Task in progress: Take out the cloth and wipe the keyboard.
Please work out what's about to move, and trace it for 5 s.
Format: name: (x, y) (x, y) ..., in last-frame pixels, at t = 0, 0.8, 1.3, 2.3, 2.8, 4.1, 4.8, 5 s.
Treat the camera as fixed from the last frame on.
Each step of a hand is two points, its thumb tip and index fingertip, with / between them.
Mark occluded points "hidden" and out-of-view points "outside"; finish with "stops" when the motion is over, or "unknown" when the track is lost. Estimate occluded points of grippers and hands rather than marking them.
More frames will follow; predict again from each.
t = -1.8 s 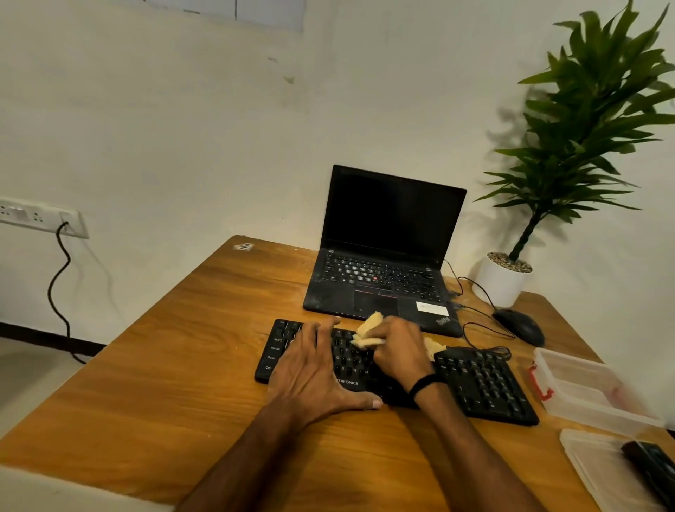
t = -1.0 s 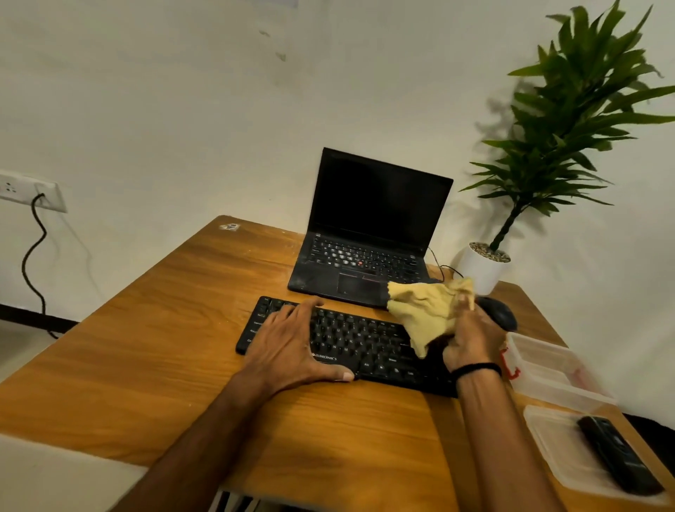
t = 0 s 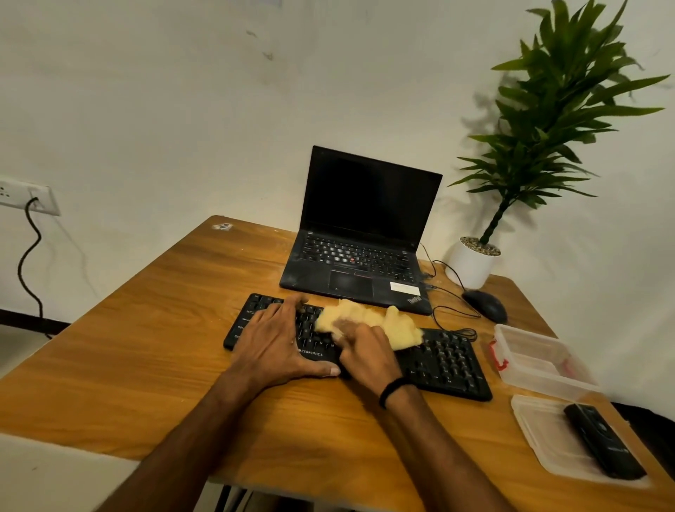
yellow cleaning cloth: (369, 320) (386, 323) (383, 323) (398, 355) (449, 343) (415, 340) (394, 336) (404, 334)
left hand: (341, 369)/(306, 297) (342, 371)/(306, 299) (343, 370)/(307, 299) (339, 374)/(306, 300) (356, 374)/(318, 297) (370, 371)/(322, 292) (362, 360)/(329, 294) (370, 369)/(322, 292)
right hand: (340, 337)/(337, 320) (365, 341)/(357, 320) (371, 340)/(364, 323) (394, 391)/(376, 355) (485, 344)/(488, 344) (359, 326)/(344, 313) (338, 315)/(324, 315) (355, 324)/(339, 308)

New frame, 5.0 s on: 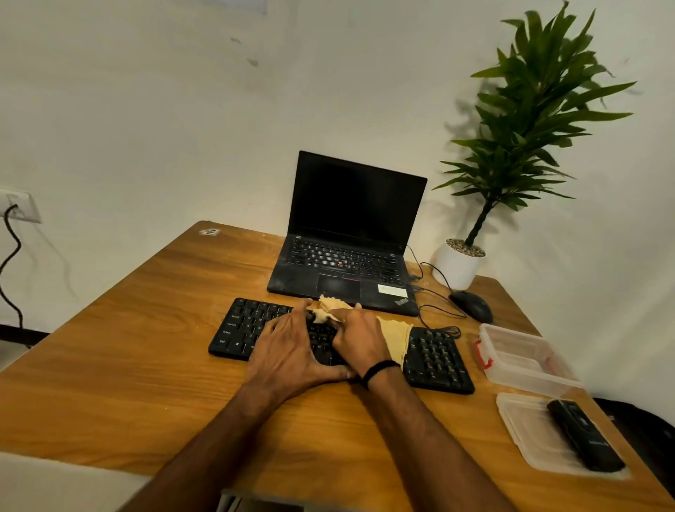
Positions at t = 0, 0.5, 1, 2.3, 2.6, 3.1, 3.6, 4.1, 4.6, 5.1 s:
yellow cleaning cloth: (391, 336) (446, 333) (411, 320) (433, 318) (434, 311) (402, 343) (394, 347) (388, 343) (447, 325) (420, 344)
left hand: (357, 371)/(309, 296) (359, 371)/(312, 298) (356, 369)/(311, 298) (356, 370)/(316, 304) (357, 374)/(316, 302) (353, 367)/(320, 309) (339, 353)/(320, 318) (339, 349)/(319, 315) (362, 371)/(322, 309) (382, 371)/(340, 312)
right hand: (342, 327)/(327, 312) (495, 300)/(486, 299) (393, 330)/(394, 331) (457, 314)/(455, 315) (434, 309)/(422, 315) (356, 348)/(351, 350) (341, 343)/(338, 322) (334, 335)/(326, 320) (496, 321)/(487, 315) (384, 353)/(380, 343)

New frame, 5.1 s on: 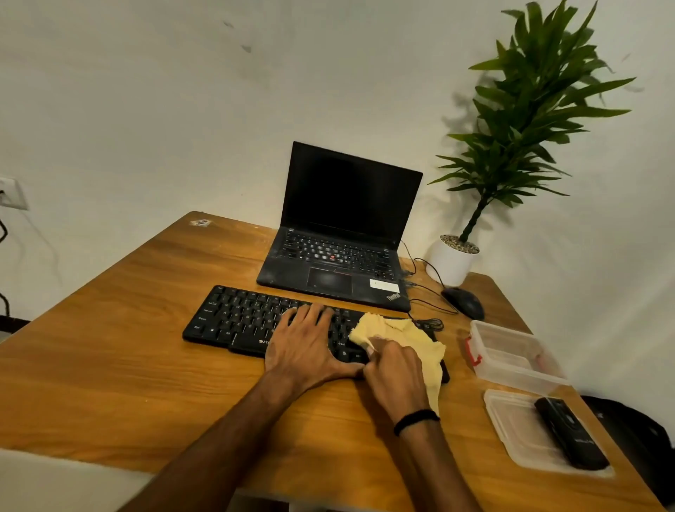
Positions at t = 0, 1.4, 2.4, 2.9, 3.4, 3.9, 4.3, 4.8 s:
yellow cleaning cloth: (409, 340) (430, 354) (406, 344) (421, 338) (421, 337) (409, 346) (380, 325) (462, 302)
black external keyboard: (316, 334) (313, 332) (314, 332) (313, 332) (313, 332) (311, 332) (308, 330) (290, 332)
left hand: (369, 366)/(330, 306) (366, 369)/(329, 306) (364, 362)/(330, 306) (366, 368)/(328, 304) (366, 367)/(328, 305) (358, 357)/(328, 305) (362, 367)/(326, 306) (367, 375)/(333, 307)
right hand: (372, 348)/(369, 338) (387, 326)/(384, 323) (355, 321)/(356, 324) (370, 317)/(372, 322) (370, 325)/(363, 329) (361, 334)/(358, 329) (391, 327)/(381, 323) (461, 312)/(448, 316)

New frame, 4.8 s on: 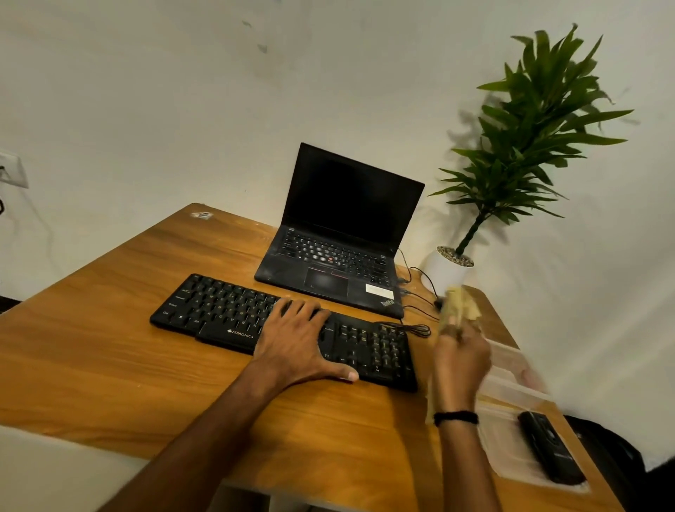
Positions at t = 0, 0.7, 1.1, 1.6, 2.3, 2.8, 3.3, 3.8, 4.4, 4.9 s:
yellow cleaning cloth: (456, 311) (410, 359) (409, 362) (404, 358) (407, 369) (404, 363) (453, 371) (425, 367) (410, 326) (392, 324)
right hand: (454, 321)/(440, 325) (367, 364)/(367, 345) (365, 367)/(371, 343) (387, 371)/(380, 360) (380, 382)/(376, 354) (384, 385)/(384, 356) (503, 354)/(488, 345) (383, 356)/(385, 347) (382, 336)/(374, 324) (396, 343)/(389, 337)

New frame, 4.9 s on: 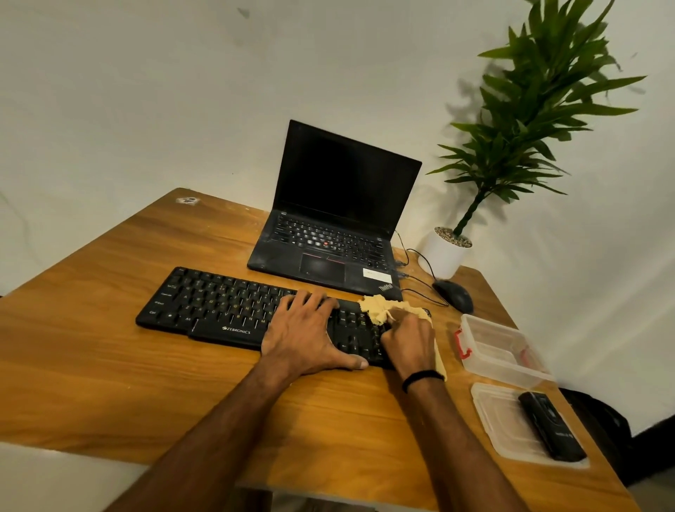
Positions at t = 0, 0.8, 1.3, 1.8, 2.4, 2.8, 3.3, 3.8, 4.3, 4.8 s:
yellow cleaning cloth: (392, 309) (404, 304) (389, 298) (382, 297) (407, 299) (397, 307) (382, 313) (381, 322) (417, 364) (474, 438)
left hand: (368, 365)/(337, 301) (367, 362)/(337, 301) (368, 364)/(338, 301) (369, 365)/(337, 303) (368, 365)/(338, 301) (369, 364)/(339, 302) (361, 355)/(338, 301) (361, 357)/(338, 301) (377, 382)/(378, 318) (463, 430)/(466, 403)
right hand: (396, 329)/(389, 322) (387, 316)/(389, 316) (395, 319)/(394, 319) (387, 320)/(380, 308) (415, 301)/(410, 319) (366, 315)/(366, 326) (351, 330)/(350, 323) (356, 339)/(352, 328) (460, 348)/(449, 339) (532, 399)/(537, 400)

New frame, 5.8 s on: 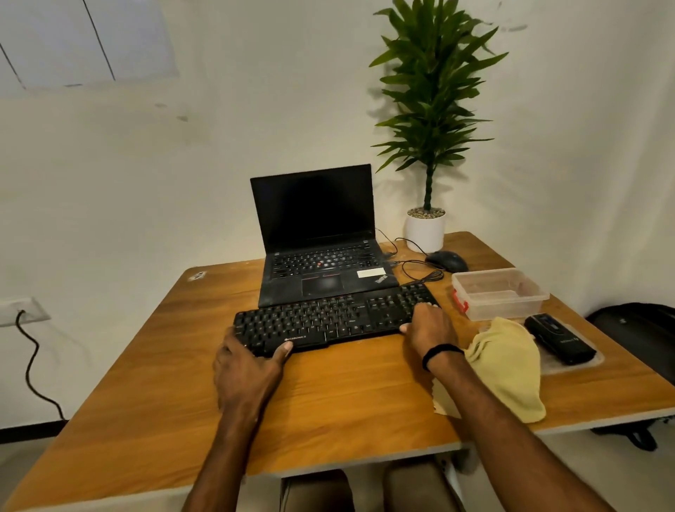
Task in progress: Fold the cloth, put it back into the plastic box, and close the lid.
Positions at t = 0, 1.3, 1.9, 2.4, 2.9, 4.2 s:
yellow cleaning cloth: (501, 367) (486, 378) (490, 363) (471, 351) (446, 343) (351, 290)
left hand: (291, 343)/(232, 328) (377, 346)/(369, 334) (469, 347)/(460, 327) (467, 323)/(454, 294) (421, 300)/(419, 303) (333, 256)/(342, 247)
right hand: (402, 325)/(414, 320) (493, 327)/(507, 320) (483, 305)/(482, 308) (469, 282)/(459, 276) (452, 268)/(440, 264) (408, 268)/(396, 262)

